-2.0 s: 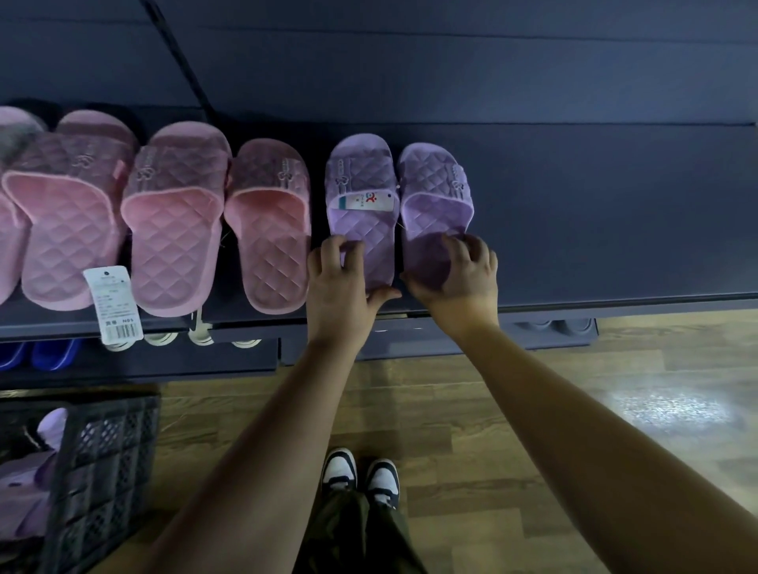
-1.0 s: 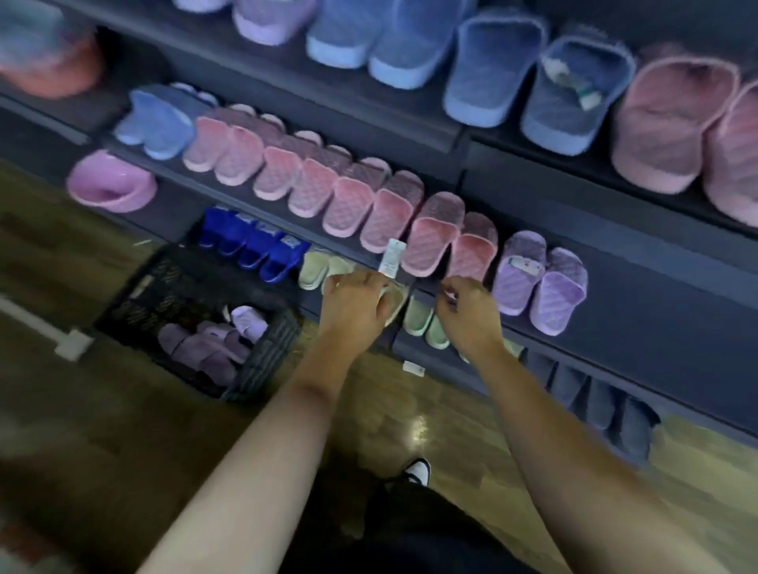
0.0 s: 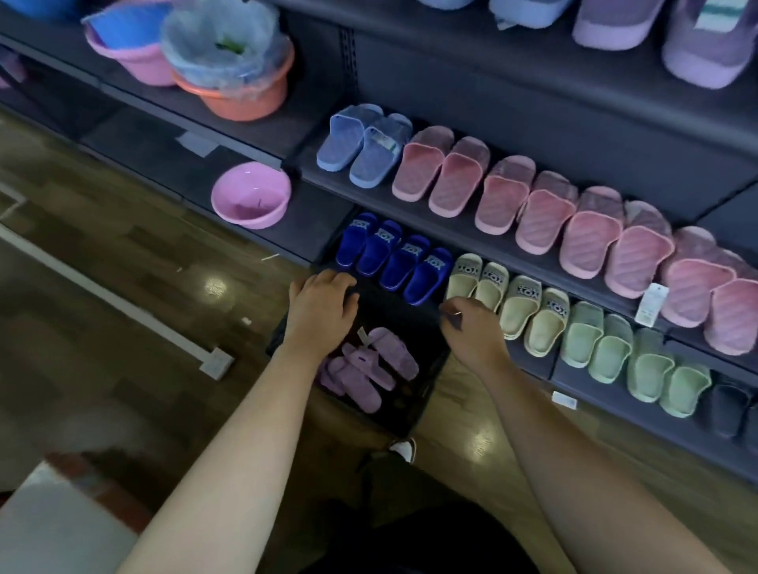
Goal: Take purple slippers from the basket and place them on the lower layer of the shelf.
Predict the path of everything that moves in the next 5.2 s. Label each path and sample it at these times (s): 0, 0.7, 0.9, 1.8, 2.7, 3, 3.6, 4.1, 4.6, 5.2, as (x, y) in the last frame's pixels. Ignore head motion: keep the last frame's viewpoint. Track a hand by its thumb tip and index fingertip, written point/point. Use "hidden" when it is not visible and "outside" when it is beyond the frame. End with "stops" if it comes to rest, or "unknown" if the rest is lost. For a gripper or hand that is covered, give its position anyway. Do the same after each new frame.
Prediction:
purple quilted slipper: (332, 378) (332, 378) (332, 378) (332, 378) (332, 378) (332, 378) (332, 378) (332, 378) (326, 370) (330, 362)
purple quilted slipper: (355, 385) (355, 385) (355, 385) (355, 385) (355, 385) (354, 383) (349, 355) (350, 355) (341, 347) (350, 341)
left hand: (354, 292)/(353, 279) (327, 284)/(331, 280) (333, 304)/(336, 301) (340, 322)/(343, 318) (348, 359)/(351, 360) (351, 366)/(351, 368) (335, 352)/(337, 342) (341, 344)/(336, 346) (333, 344)/(325, 340) (337, 334)/(340, 332)
right hand: (446, 318)/(441, 311) (397, 314)/(397, 312) (383, 329)/(385, 329) (376, 344)/(376, 339) (375, 345)/(373, 340) (376, 347)/(376, 343) (380, 344)/(379, 344) (380, 344)/(377, 344) (374, 344)/(374, 344) (376, 348)/(372, 346)

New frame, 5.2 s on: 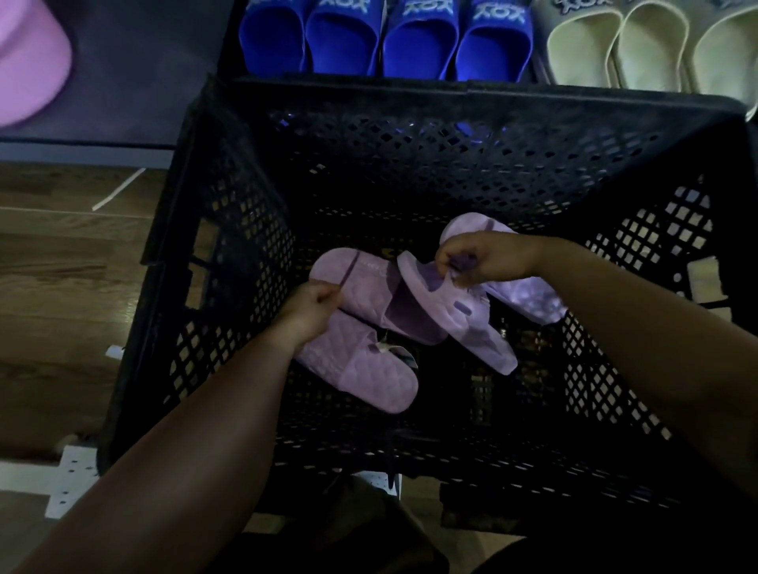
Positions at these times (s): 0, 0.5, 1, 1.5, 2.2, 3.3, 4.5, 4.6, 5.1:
purple quilted slipper: (353, 361) (345, 344) (223, 89) hidden hidden hidden hidden hidden hidden
purple quilted slipper: (373, 293) (368, 287) (357, 115) hidden hidden hidden hidden hidden hidden
purple quilted slipper: (457, 312) (455, 308) (545, 223) hidden hidden hidden hidden hidden hidden
purple quilted slipper: (505, 270) (513, 256) outside hidden hidden hidden hidden hidden hidden
left hand: (339, 289)/(342, 283) (347, 271)/(342, 300) (284, 78)/(297, 93) unknown
right hand: (451, 281)/(440, 279) (447, 285)/(443, 277) (608, 182)/(597, 196) unknown

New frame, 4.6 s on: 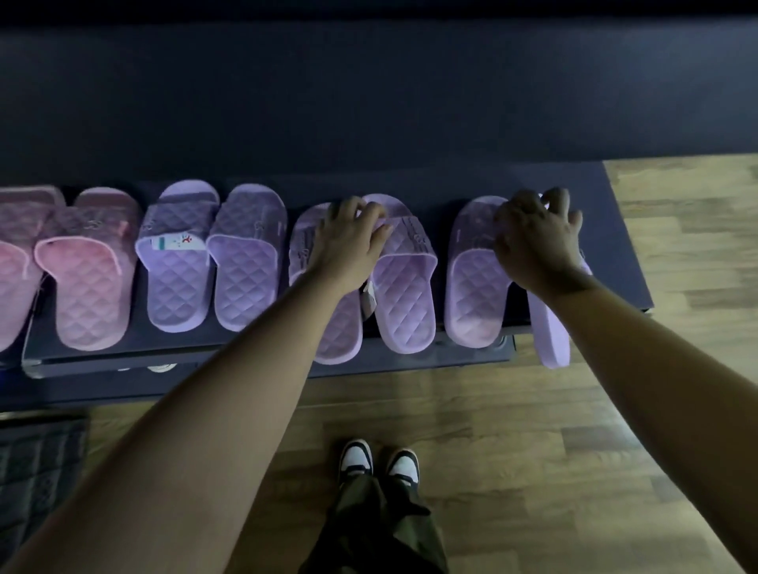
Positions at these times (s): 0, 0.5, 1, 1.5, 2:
purple quilted slipper: (326, 288) (326, 275) (322, 238) stops
purple quilted slipper: (399, 273) (396, 264) (392, 237) stops
purple quilted slipper: (550, 288) (549, 275) (549, 275) (558, 256) (555, 265)
left hand: (385, 225)/(374, 222) (361, 344)/(327, 312) (350, 301)/(318, 266) (448, 305)/(427, 284) (496, 337)/(479, 301)
right hand: (508, 233)/(510, 221) (382, 343)/(394, 304) (366, 300)/(390, 263) (538, 290)/(534, 273) (546, 328)/(554, 298)

